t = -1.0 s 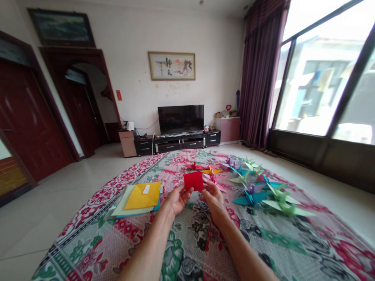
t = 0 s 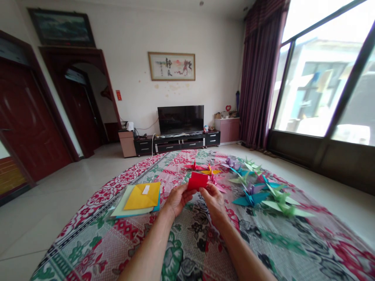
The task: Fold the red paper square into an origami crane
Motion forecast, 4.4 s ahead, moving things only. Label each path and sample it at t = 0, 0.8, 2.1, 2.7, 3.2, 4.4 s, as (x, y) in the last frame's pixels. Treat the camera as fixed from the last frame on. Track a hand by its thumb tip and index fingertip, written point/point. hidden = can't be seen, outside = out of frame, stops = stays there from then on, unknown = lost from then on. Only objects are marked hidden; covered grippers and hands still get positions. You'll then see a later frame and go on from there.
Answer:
red origami paper: (197, 182) (195, 187) (191, 187) (194, 190) stops
right hand: (200, 187)/(201, 184) (199, 192)/(199, 191) (198, 193)/(197, 192) (199, 196)/(196, 180) (197, 194)/(196, 188) (199, 191)/(199, 186)

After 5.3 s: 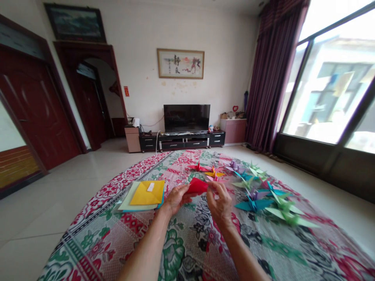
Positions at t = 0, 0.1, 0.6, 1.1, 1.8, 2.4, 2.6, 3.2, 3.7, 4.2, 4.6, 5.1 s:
left hand: (190, 186)/(195, 185) (191, 186)/(196, 185) (198, 188)/(200, 185) (198, 189)/(201, 184) (197, 190)/(200, 183) (197, 191)/(203, 183) (197, 191)/(203, 183) (197, 191)/(201, 185) (197, 192)/(200, 186) (195, 192)/(198, 187) (189, 188)/(192, 183) (193, 188)/(196, 188)
right hand: (209, 188)/(206, 184) (207, 189)/(204, 185) (202, 189)/(203, 192) (206, 190)/(205, 193) (208, 190)/(204, 191) (210, 195)/(205, 189) (208, 193)/(204, 189) (208, 189)/(208, 182) (206, 191)/(207, 182) (205, 191)/(205, 181) (210, 193)/(208, 181) (204, 190)/(203, 185)

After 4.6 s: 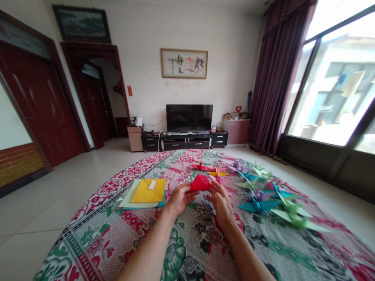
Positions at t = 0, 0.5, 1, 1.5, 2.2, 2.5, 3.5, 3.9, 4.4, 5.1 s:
red origami paper: (200, 183) (203, 185) (204, 186) (204, 188) (204, 189) (201, 191) stops
left hand: (191, 187)/(194, 182) (195, 187)/(198, 187) (196, 190)/(197, 188) (198, 190)/(199, 189) (198, 186)/(201, 190) (196, 185)/(198, 190) (194, 185)/(197, 182) (194, 184)/(196, 182) (195, 185)/(197, 185) (198, 196)/(194, 199)
right hand: (212, 192)/(211, 180) (206, 189)/(206, 184) (207, 189)/(206, 187) (208, 190)/(206, 189) (208, 190)/(206, 190) (204, 191)/(202, 190) (204, 191)/(202, 187) (204, 192)/(202, 188) (204, 192)/(203, 188) (206, 189)/(208, 182)

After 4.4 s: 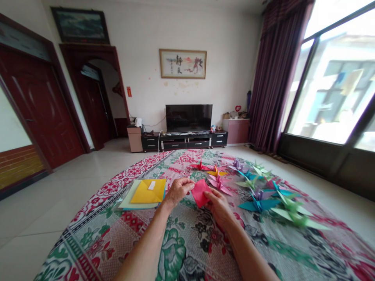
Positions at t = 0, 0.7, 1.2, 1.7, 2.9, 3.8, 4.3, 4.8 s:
red origami paper: (200, 193) (201, 191) (201, 190) (202, 190) (202, 191) (207, 188) (210, 186) (211, 188)
left hand: (195, 184)/(197, 185) (198, 195)/(194, 198) (199, 194)/(197, 199) (199, 195)/(198, 201) (203, 195)/(197, 202) (206, 189)/(202, 191) (200, 182)/(206, 180) (202, 187)/(209, 186)
right hand: (204, 191)/(202, 187) (206, 189)/(207, 182) (204, 192)/(206, 180) (206, 191)/(207, 180) (206, 190)/(208, 179) (209, 189)/(211, 185) (213, 188)/(215, 184) (212, 188)/(214, 184)

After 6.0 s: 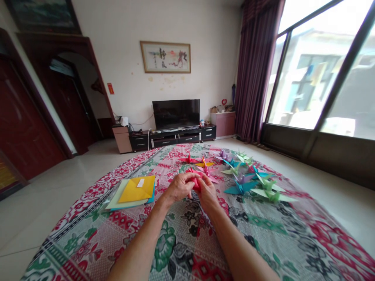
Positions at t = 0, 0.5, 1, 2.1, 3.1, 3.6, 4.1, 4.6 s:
red origami paper: (196, 182) (195, 185) (195, 184) (199, 176) (200, 174) (199, 174) (202, 173) (204, 177)
left hand: (194, 184)/(202, 177) (193, 186)/(201, 179) (192, 185)/(200, 173) (193, 179)/(192, 177) (194, 180)/(198, 178) (193, 181)/(197, 179) (191, 182)/(194, 181) (192, 186)/(196, 185)
right hand: (197, 177)/(200, 174) (197, 177)/(197, 173) (196, 177)/(196, 174) (201, 175)/(206, 168) (200, 180)/(202, 179) (207, 175)/(204, 174) (205, 175)/(205, 175) (199, 180)/(202, 176)

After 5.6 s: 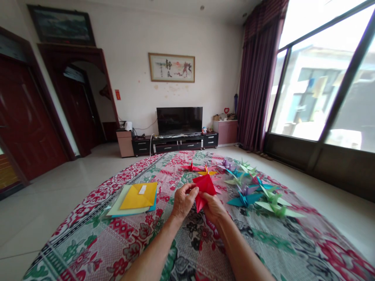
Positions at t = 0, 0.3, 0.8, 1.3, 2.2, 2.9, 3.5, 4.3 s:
red origami paper: (204, 189) (204, 189) (203, 189) (203, 190) (197, 196) (193, 200) (191, 204) (191, 207)
left hand: (196, 188)/(197, 186) (198, 190)/(200, 186) (197, 190)/(201, 187) (198, 193)/(202, 188) (191, 185)/(192, 189) (188, 183)/(190, 186) (184, 185)/(191, 180) (184, 188)/(190, 184)
right hand: (198, 193)/(200, 189) (199, 193)/(200, 188) (200, 191)/(201, 189) (200, 190)/(200, 189) (193, 194)/(193, 193) (189, 199)/(191, 202) (189, 200)/(186, 200) (189, 202)/(185, 203)

